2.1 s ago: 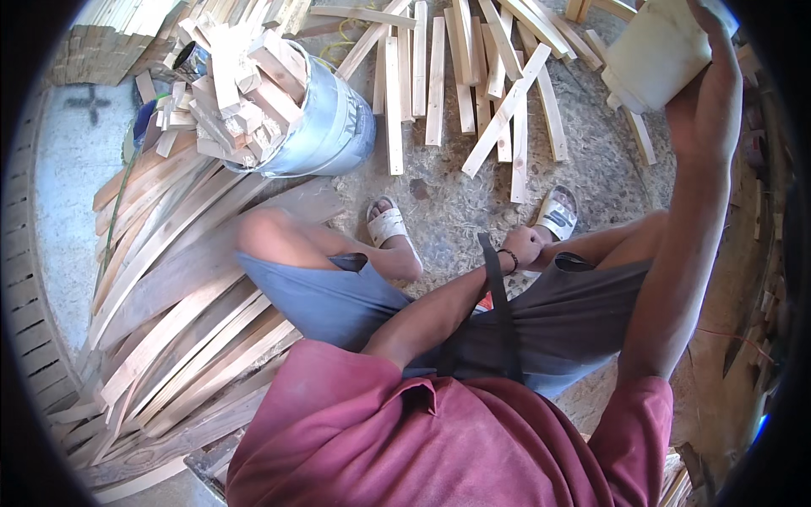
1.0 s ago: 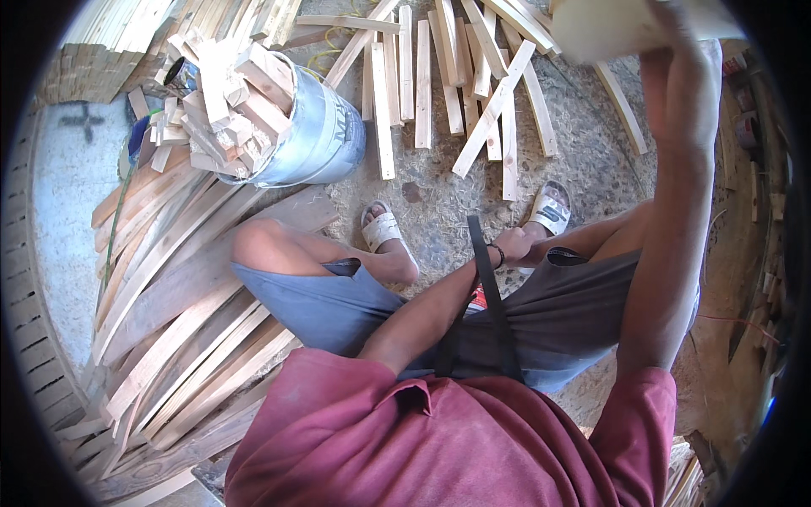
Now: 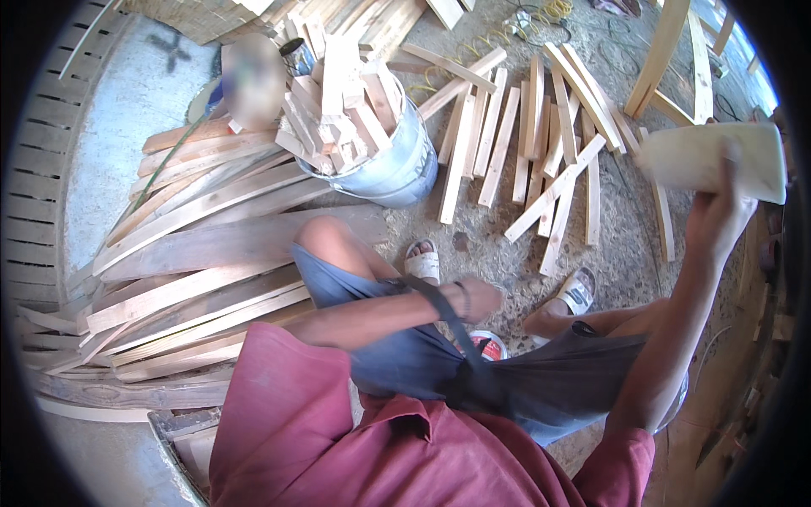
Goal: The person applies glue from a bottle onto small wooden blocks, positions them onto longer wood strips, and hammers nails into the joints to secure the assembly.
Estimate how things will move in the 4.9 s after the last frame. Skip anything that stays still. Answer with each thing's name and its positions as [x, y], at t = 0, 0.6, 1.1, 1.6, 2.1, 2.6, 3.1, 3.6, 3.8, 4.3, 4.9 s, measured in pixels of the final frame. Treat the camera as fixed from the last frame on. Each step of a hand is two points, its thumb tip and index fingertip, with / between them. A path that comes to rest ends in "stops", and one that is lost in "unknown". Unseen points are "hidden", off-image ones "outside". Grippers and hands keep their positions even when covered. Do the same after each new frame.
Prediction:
white plastic glue bottle: [710, 160] [702, 120] [720, 150] [699, 157] [691, 153] [620, 173] [521, 222] [551, 201] [615, 170] [644, 145] [676, 137]
short wooden block with a knot: [335, 79] [336, 72] [335, 72] [476, 203] [493, 204] [495, 197] [486, 163] [509, 205] [501, 207] [491, 202] [513, 202]
left hand: [483, 322]/[479, 311] [345, 65]/[311, 49] [320, 72]/[327, 54] [462, 166]/[502, 188] [501, 194]/[506, 182] [490, 177]/[499, 169] [479, 170]/[469, 138] [515, 223]/[512, 183] [513, 204]/[510, 188] [498, 182]/[507, 188] [520, 211]/[524, 202]
right hand: [738, 143]/[731, 128] [734, 134]/[710, 118] [723, 134]/[714, 125] [709, 135]/[692, 129] [716, 141]/[686, 126] [613, 191]/[591, 141] [520, 248]/[500, 215] [549, 222]/[531, 193] [630, 167]/[610, 129] [668, 155]/[622, 122] [647, 148]/[652, 113]

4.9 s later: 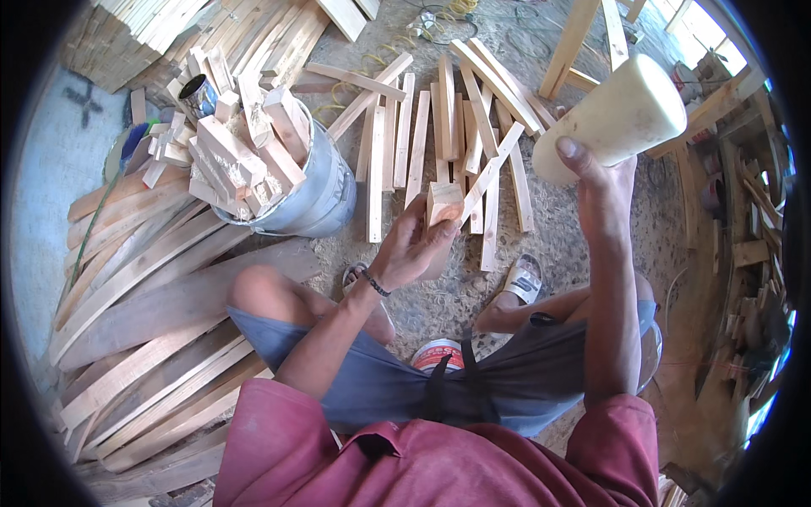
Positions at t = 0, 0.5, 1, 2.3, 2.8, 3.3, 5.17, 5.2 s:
white plastic glue bottle: [611, 120] [599, 125] [578, 144] [557, 158] [566, 155] [588, 158] [547, 168] [545, 167]
short wooden block with a knot: [442, 215] [448, 209] [463, 227] [478, 248] [472, 268] stops
left hand: [451, 223]/[453, 212] [457, 229]/[456, 209] [474, 248]/[473, 220] [491, 272]/[484, 242] [468, 281]/[464, 267] [477, 259]/[475, 242] [448, 181]/[448, 166] [449, 182]/[450, 166]
right hand: [583, 138]/[580, 100] [555, 134]/[566, 115] [559, 142]/[547, 121] [586, 129]/[548, 125] [599, 129]/[563, 123] [623, 137]/[584, 126] [564, 149]/[535, 150] [564, 148]/[533, 150]

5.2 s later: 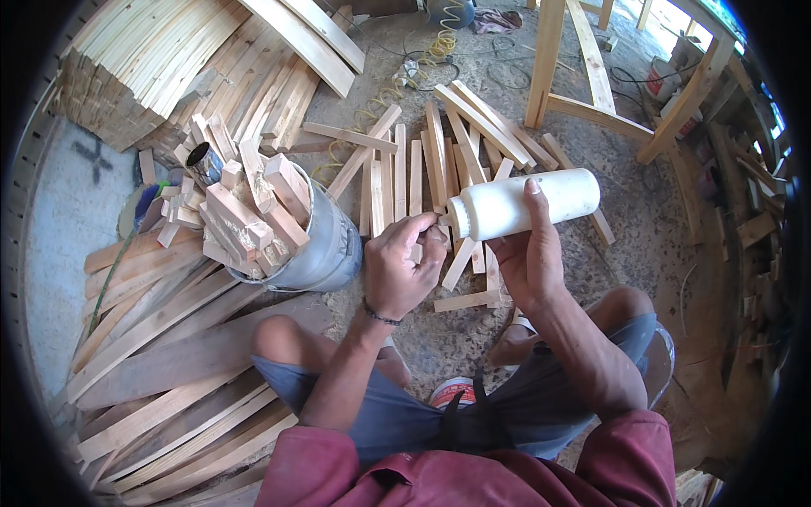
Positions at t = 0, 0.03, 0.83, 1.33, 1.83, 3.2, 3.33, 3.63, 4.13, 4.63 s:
white plastic glue bottle: [523, 204] [522, 203] [508, 210] [506, 208] [499, 213] [501, 213] [496, 217] stops
left hand: [432, 231]/[431, 217] [433, 232]/[433, 218] [431, 244]/[430, 234] [426, 250]/[421, 236] [424, 265]/[427, 249] [415, 244]/[416, 235] [418, 248]/[415, 239] [426, 254]/[425, 232] [432, 253]/[431, 237] [429, 246]/[426, 239]
right hand: [534, 184]/[512, 188] [534, 183]/[511, 188] [530, 182]/[502, 190] [519, 185]/[498, 194] [506, 188]/[486, 200] [514, 186]/[490, 196] [513, 189]/[488, 200] [517, 185]/[491, 196] stops

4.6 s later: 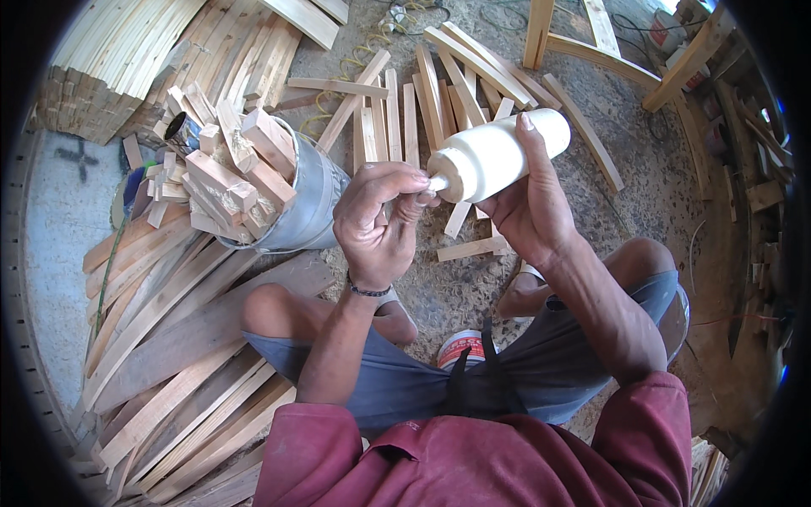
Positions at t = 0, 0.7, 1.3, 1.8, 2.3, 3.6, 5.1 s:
white plastic glue bottle: [498, 155] [502, 150] [520, 136] [563, 107] [607, 97] [540, 128] [558, 126]
short wooden block with a knot: [470, 250] [470, 250] [470, 250] [470, 250] [489, 244] [467, 251] [460, 248]
left hand: [425, 188]/[421, 179] [436, 202]/[434, 192] [441, 211]/[441, 203] [445, 251]/[449, 241] [485, 257]/[484, 226] [484, 275]/[476, 242] [480, 274]/[470, 236]
right hand: [527, 119]/[489, 132] [544, 105]/[489, 120] [563, 97]/[509, 105] [572, 85]/[544, 86] [614, 77]/[587, 67] [522, 126]/[513, 107] [536, 131]/[533, 100]

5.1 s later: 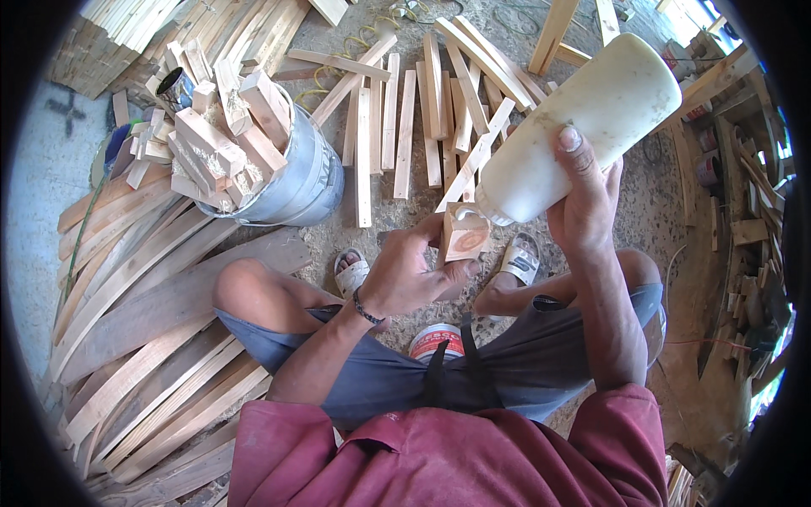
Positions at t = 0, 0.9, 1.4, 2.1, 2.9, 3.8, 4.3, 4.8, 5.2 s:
white plastic glue bottle: [579, 129] [701, 390] [544, 371] [559, 383] stops
short wooden block with a knot: [464, 236] [439, 207] [466, 221] [442, 240] [447, 237] [439, 242] [409, 233] [430, 238] [433, 236]
claw hammer with yellow and black handle: hidden [620, 313] [620, 313] [620, 313] [620, 313] [620, 313] [606, 308] [634, 367] [592, 354]
left hand: [473, 266]/[467, 226] [404, 189]/[401, 166] [431, 207]/[426, 186] [417, 227]/[413, 205] [420, 228]/[417, 205] [414, 228]/[410, 206] [386, 223]/[380, 204] [402, 234]/[399, 215] [407, 232]/[405, 210]
right hand: [564, 129]/[557, 100] [696, 396]/[687, 381] [528, 373]/[549, 378] [621, 341]/[618, 336] [604, 353]/[602, 351] [621, 357]/[623, 355] [598, 326]/[608, 313] [632, 369]/[646, 358] [605, 361]/[602, 356]

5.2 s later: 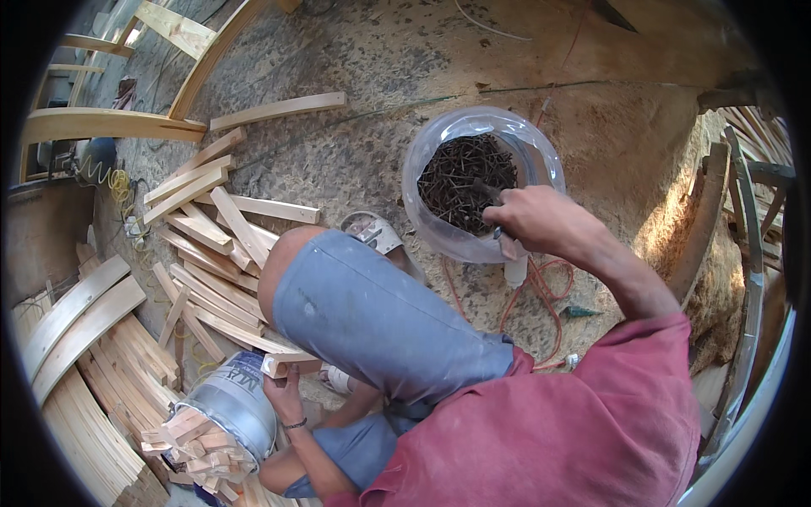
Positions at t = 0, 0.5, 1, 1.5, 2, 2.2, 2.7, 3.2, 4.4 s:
short wooden block with a knot: [290, 365] [292, 364] [254, 383] [226, 404] [201, 427] [203, 440] [209, 441] [216, 437] [226, 422]
few metal nails: hidden hidden hidden hidden [267, 312] [309, 294] [306, 290] hidden hidden
left hand: [293, 365]/[278, 355] [293, 365]/[280, 357] [260, 383]/[245, 373] [234, 405]/[219, 395] [206, 429]/[193, 417] [208, 442]/[196, 431] [212, 442]/[201, 434] [219, 435]/[204, 430] [227, 420]/[214, 414]
right hand: [507, 225]/[500, 221] [435, 157]/[435, 157] [463, 139]/[463, 138] [533, 139]/[506, 129] [261, 316]/[263, 308] [305, 299]/[303, 290] [304, 295]/[306, 286] [316, 291]/[318, 286] [301, 276]/[312, 277]

